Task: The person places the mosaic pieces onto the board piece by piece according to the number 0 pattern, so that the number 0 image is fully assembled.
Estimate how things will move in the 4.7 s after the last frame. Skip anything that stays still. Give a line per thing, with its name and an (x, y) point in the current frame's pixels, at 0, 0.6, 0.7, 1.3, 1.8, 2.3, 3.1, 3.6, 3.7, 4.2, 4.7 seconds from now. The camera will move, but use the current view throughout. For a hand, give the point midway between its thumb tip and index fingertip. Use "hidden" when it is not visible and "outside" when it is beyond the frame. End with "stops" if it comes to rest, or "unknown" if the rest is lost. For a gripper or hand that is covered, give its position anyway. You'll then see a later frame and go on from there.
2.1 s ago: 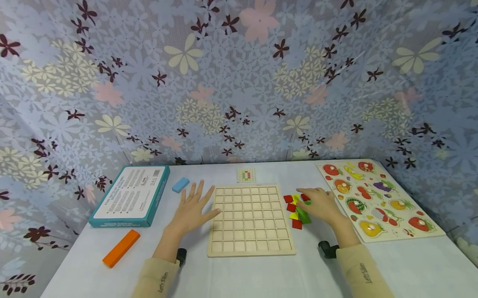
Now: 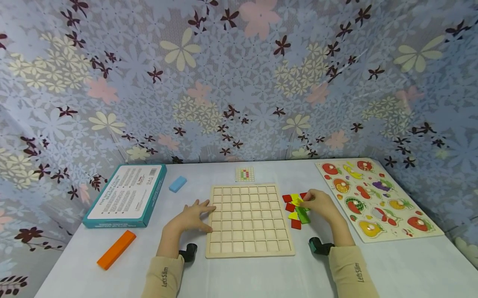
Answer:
yellow trapezoid mosaic piece: (300, 200) (301, 196) (301, 196) (301, 193) (294, 192) (280, 191) (258, 192) (251, 194) (250, 194) (245, 194) (242, 194)
right hand: (308, 203) (306, 196) (306, 194) (304, 191) (297, 189) (286, 188) (264, 188) (257, 190) (256, 190) (251, 190) (247, 189)

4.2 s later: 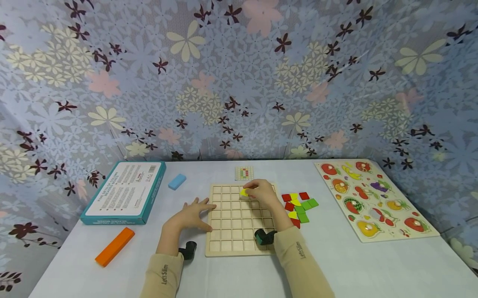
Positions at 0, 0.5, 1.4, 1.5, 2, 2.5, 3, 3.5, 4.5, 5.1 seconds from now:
right hand: (250, 188) (246, 188) (242, 192) (242, 193) (242, 194) (243, 196) (242, 193) (248, 191) (263, 190) (273, 188)

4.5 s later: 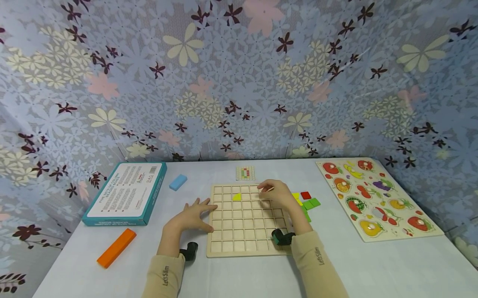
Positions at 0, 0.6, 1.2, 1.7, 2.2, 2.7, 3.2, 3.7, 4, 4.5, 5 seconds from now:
yellow trapezoid mosaic piece: (300, 202) (300, 202) (300, 202) (300, 202) (300, 202) (300, 202) (296, 200) (296, 198) (296, 197) (296, 196) (298, 191)
right hand: (265, 190) (274, 188) (287, 187) (293, 188) (299, 190) (301, 197) (301, 199) (300, 197) (300, 193) (301, 189) (300, 186)

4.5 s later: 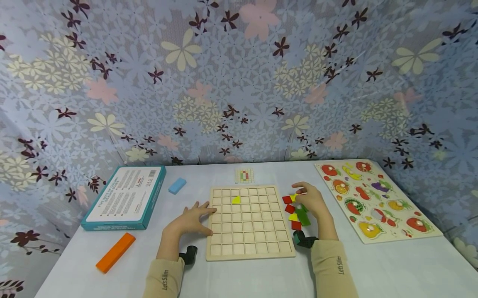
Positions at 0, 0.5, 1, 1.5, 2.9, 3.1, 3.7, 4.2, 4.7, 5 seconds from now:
yellow trapezoid mosaic piece: (294, 198) (296, 193) (291, 192) (284, 190) (260, 193) (258, 194) (253, 199) stops
right hand: (299, 191) (299, 188) (296, 188) (290, 189) (268, 191) (265, 192) (261, 196) (261, 197) (262, 196) (269, 193)

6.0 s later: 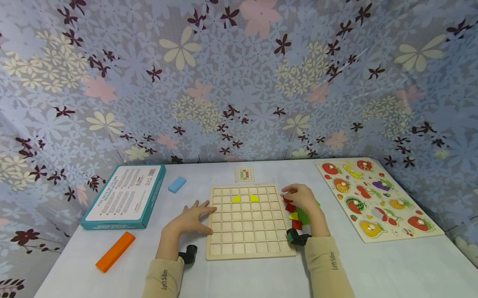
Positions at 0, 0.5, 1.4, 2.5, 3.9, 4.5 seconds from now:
red square mosaic piece: (287, 199) (287, 199) (288, 199) (282, 193) (260, 194) (250, 195)
right hand: (289, 193) (292, 195) (294, 198) (288, 191) (266, 190) (257, 191)

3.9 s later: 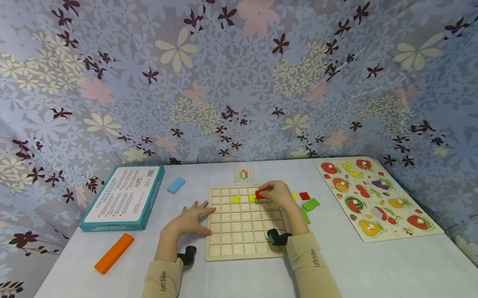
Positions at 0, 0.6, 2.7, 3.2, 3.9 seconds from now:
red square mosaic piece: (259, 195) (249, 195) (245, 198) stops
right hand: (265, 191) (256, 192) (259, 194) (270, 192) (287, 193)

